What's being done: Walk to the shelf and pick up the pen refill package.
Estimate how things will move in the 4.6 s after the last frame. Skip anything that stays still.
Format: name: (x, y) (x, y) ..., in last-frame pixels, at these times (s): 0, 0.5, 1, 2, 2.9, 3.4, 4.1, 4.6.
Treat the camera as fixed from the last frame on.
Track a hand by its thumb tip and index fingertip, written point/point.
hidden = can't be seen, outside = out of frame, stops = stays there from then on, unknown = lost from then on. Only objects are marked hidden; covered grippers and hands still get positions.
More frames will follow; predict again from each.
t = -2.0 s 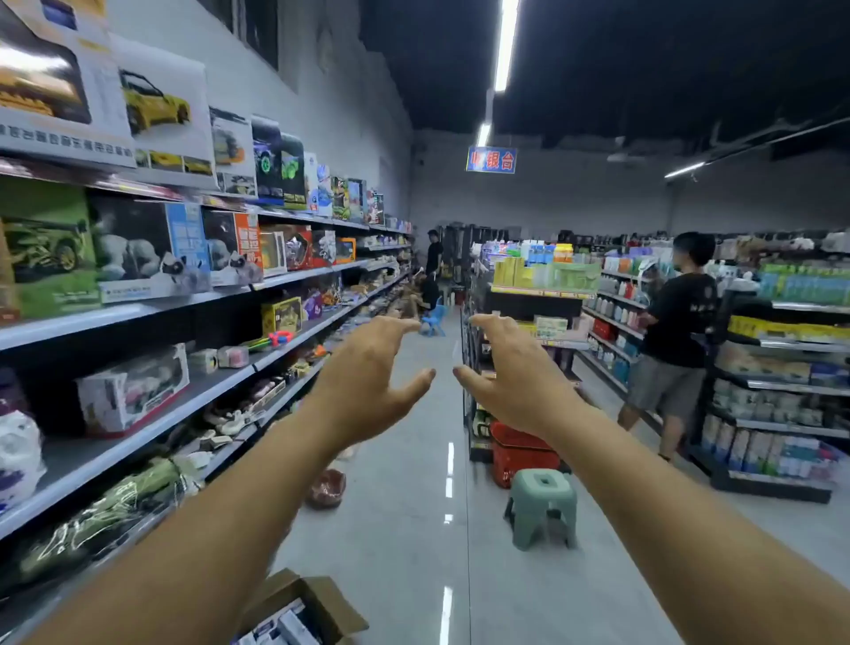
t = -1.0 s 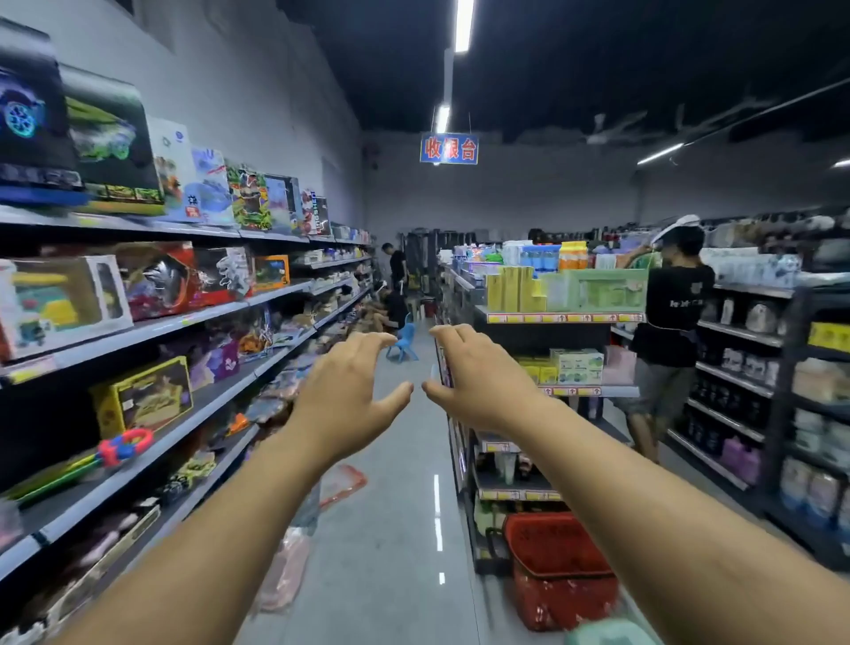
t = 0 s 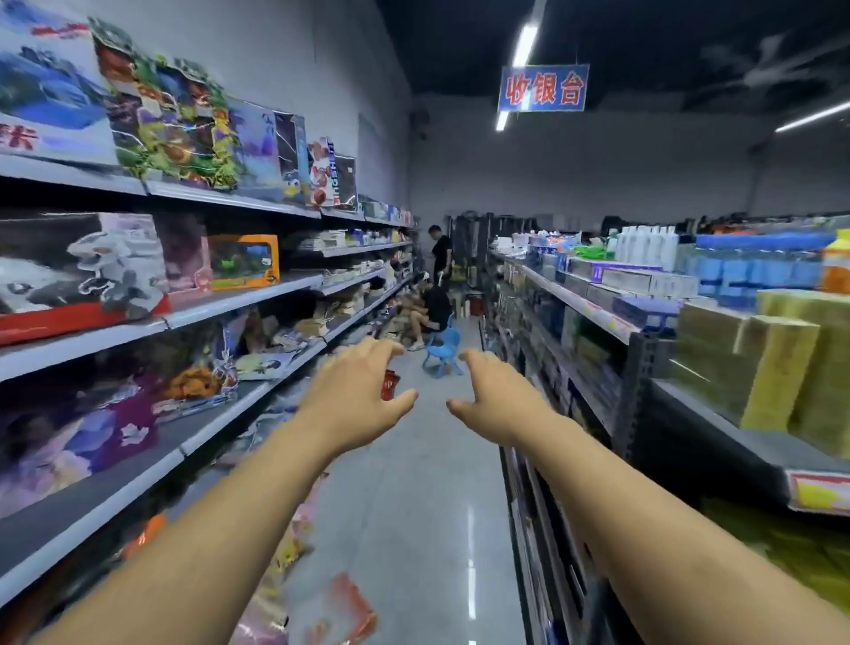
left hand: (418, 390)/(403, 353) (431, 318)/(425, 305) (424, 300)/(419, 291) (438, 282)/(435, 277) (421, 285)/(417, 283) (402, 293)/(396, 292) (390, 301)/(383, 302) (392, 320)/(386, 321)
right hand: (445, 398)/(460, 355) (445, 322)/(449, 305) (435, 301)/(438, 290) (445, 282)/(447, 277) (427, 286)/(425, 283) (406, 293)/(402, 291) (391, 303)/(384, 302) (394, 321)/(388, 322)

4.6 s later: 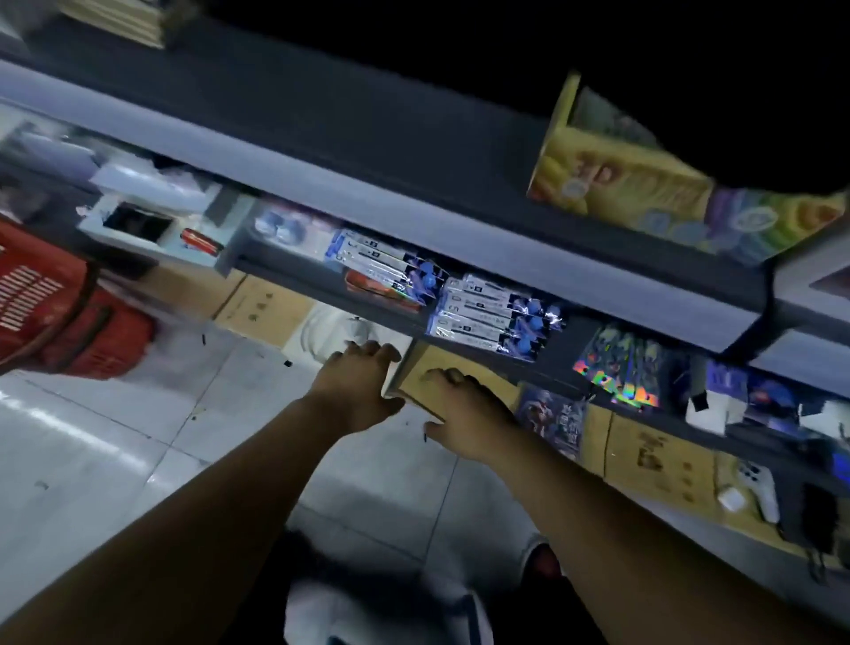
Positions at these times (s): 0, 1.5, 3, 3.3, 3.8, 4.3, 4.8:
bunch of white and blue pen refill packs: (491, 319) (491, 319) (526, 316) (551, 341) (525, 349) (513, 346) (515, 346)
smaller bunch of white and blue pen refill packs: (385, 266) (385, 266) (385, 266) (385, 266) (398, 265) (408, 256) (402, 251)
left hand: (405, 400)/(397, 354) (465, 378)/(466, 349) (541, 349)/(496, 324) (522, 355)/(542, 313) (383, 290)/(391, 241) (384, 273)/(404, 255) (388, 279)/(396, 268)
right hand: (422, 424)/(428, 376) (488, 389)/(505, 355) (538, 350)/(549, 334) (523, 332)/(508, 331) (531, 322)/(515, 333) (513, 319)/(499, 325) (512, 322)/(498, 325)

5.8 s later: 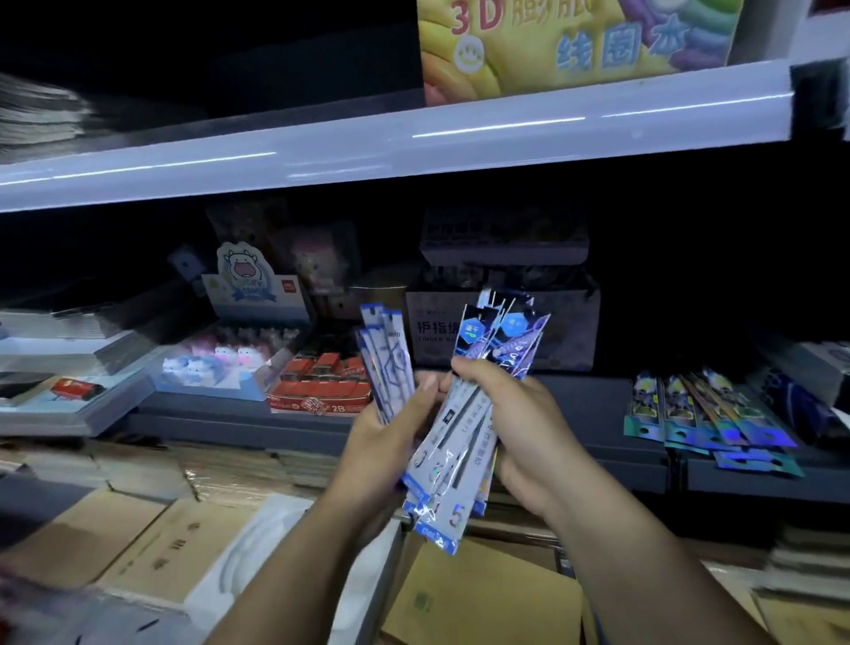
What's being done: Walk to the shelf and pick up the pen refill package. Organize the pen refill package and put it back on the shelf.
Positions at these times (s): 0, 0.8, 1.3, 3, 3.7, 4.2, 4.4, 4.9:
bunch of white and blue pen refill packs: (471, 415) (458, 441) (472, 479) (404, 356) (477, 382) (474, 394) (478, 390) (469, 386)
left hand: (438, 383)/(457, 388) (496, 472)/(500, 469) (514, 518)/(504, 489) (459, 364)/(447, 365) (506, 400)/(476, 358) (493, 384)/(473, 364) (510, 390)/(481, 359) (440, 353)/(439, 352)
right hand: (449, 365)/(430, 380) (446, 367)/(459, 329) (495, 340)/(469, 360) (489, 358)/(490, 350) (492, 403)/(499, 354) (496, 403)/(508, 351) (499, 408)/(503, 362) (516, 397)/(522, 360)

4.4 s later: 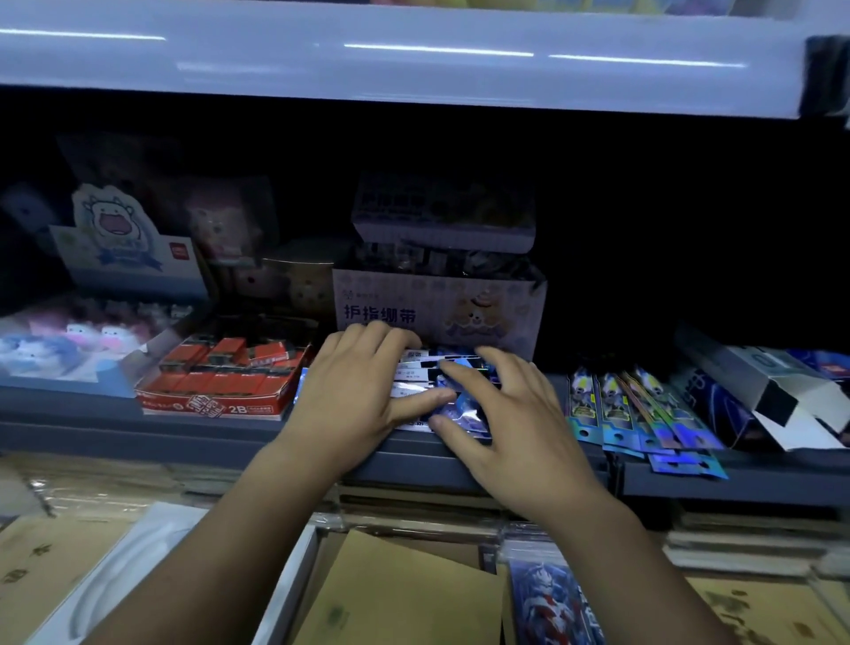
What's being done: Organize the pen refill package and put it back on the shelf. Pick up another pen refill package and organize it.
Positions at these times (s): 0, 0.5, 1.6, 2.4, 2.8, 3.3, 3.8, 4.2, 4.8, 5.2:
bunch of white and blue pen refill packs: (412, 386) (400, 381) (404, 386) (409, 391) (376, 393) (371, 384) stops
bunch of holographic blue pen refill packs: (640, 418) (640, 418) (640, 418) (640, 418) (640, 418) (617, 404) (615, 417) (613, 425) (628, 451) (648, 398)
long silver gel ink refill box: (760, 388) (760, 388) (760, 388) (760, 388) (760, 388) (760, 388) (760, 388) (760, 388) (760, 388) (707, 372)
left hand: (450, 389)/(418, 352) (371, 345)/(370, 342) (398, 419)/(393, 373) (411, 427)/(404, 380) (511, 415)/(499, 372) (647, 434)/(625, 389) (614, 462)/(654, 409) (634, 484)/(667, 448) (681, 473)/(674, 444) (724, 416)/(730, 400)
right hand: (436, 410)/(443, 357) (454, 396)/(462, 354) (442, 410)/(455, 349) (453, 411)/(457, 353) (554, 401)/(558, 350) (664, 424)/(656, 387) (669, 510)/(664, 404) (712, 513)/(653, 453) (748, 494)/(720, 445) outside

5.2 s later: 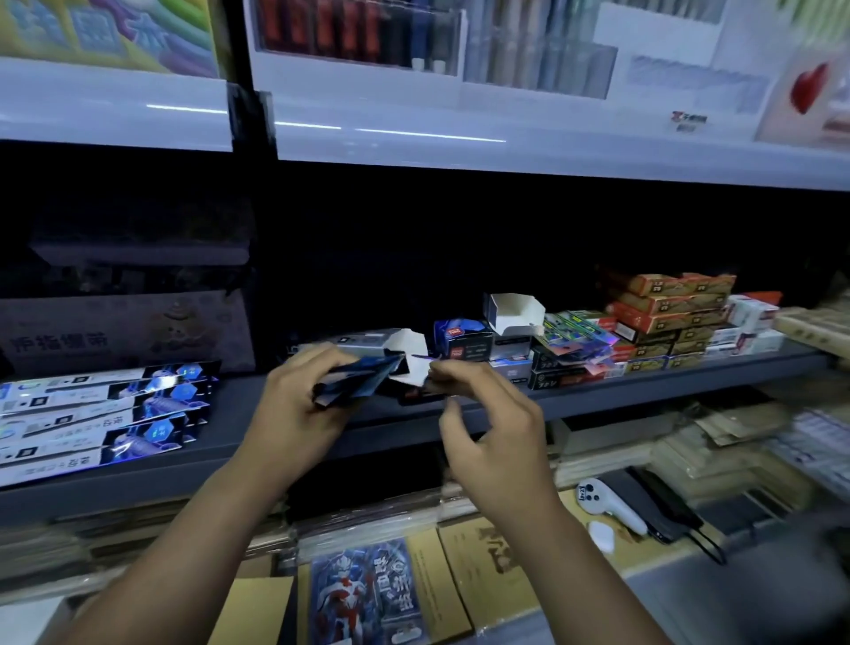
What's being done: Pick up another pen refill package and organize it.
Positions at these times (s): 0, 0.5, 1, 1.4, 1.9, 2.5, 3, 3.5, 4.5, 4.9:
bunch of holographic blue pen refill packs: (356, 379) (380, 361) (463, 353) (499, 345) (504, 347) (588, 267) (453, 293) (283, 352) (160, 493) (128, 440)
smaller bunch of holographic blue pen refill packs: (576, 336) (576, 336) (583, 335) (576, 336) (608, 310) (720, 236) (554, 257) (316, 300) hidden hidden
long silver gel ink refill box: (372, 348) (360, 352) (347, 356) stops
left hand: (368, 382)/(366, 369) (389, 375)/(376, 381) (457, 371)/(458, 341) (498, 364)/(502, 317) (508, 370)/(506, 327) (689, 331)/(635, 227) (458, 353)/(421, 287) (265, 420)/(208, 414) (139, 506)/(141, 487) (125, 430)/(124, 413)
right hand: (453, 396)/(437, 361) (484, 379)/(500, 364) (578, 340)/(584, 362) (563, 327)/(584, 341) (627, 344)/(637, 337) (783, 278)/(835, 265) (582, 274)/(590, 280) (338, 279)/(319, 293) (95, 365)/(93, 385) (236, 458)/(208, 484)

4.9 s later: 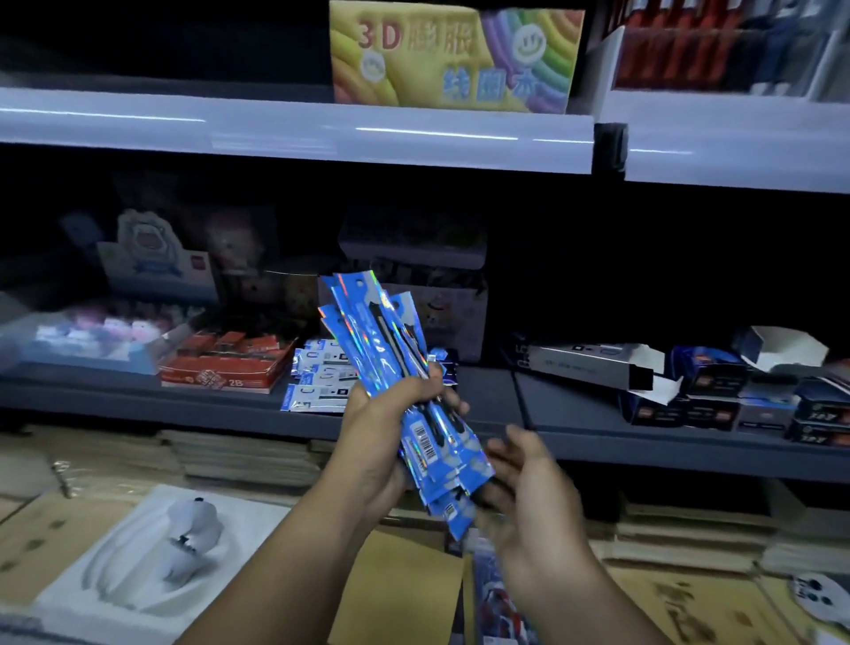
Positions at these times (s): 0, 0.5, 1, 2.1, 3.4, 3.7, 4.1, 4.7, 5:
bunch of holographic blue pen refill packs: (405, 399) (500, 395) (504, 398) (482, 399) (517, 452) (505, 448) (499, 427) (494, 416) (480, 411)
open refill box with white flaps: (780, 348) (780, 348) (780, 348) (780, 348) (780, 348) (780, 348) (780, 348) (800, 331) (756, 302)
left hand: (450, 388)/(442, 375) (587, 437)/(560, 402) (583, 447)/(551, 414) (543, 422)/(537, 418) (559, 499)/(539, 476) (550, 473)/(534, 460) (549, 466)/(531, 426) (552, 448)/(528, 405) (546, 444)/(518, 399)
right hand: (503, 433)/(483, 449) (547, 438)/(509, 424) (543, 444)/(505, 431) (526, 440)/(495, 436) (555, 398)/(573, 355) (540, 410)/(554, 359) (689, 373)/(707, 364) (804, 374)/(805, 377) outside

